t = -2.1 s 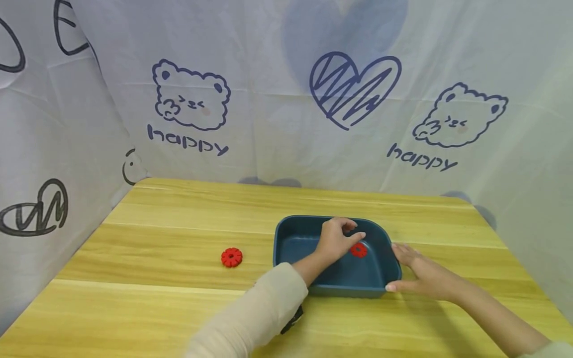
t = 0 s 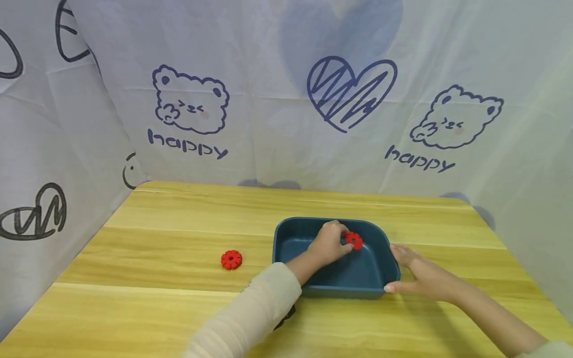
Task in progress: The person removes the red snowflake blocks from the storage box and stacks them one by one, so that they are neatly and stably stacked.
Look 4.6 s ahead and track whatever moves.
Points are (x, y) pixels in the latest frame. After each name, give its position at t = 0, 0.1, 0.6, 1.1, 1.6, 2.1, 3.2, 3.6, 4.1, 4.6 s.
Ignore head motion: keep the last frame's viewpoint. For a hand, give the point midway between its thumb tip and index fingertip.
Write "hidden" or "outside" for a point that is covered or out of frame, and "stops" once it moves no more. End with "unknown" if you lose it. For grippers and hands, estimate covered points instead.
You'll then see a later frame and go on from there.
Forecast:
red snowflake block: (354, 241) (355, 240) (348, 233) (341, 236) (331, 239) (315, 242) (271, 239) (254, 245) (237, 251) (231, 257)
left hand: (346, 237) (346, 236) (340, 231) (333, 234) (323, 238) (308, 241) (266, 238) (249, 244) (234, 251) (228, 256)

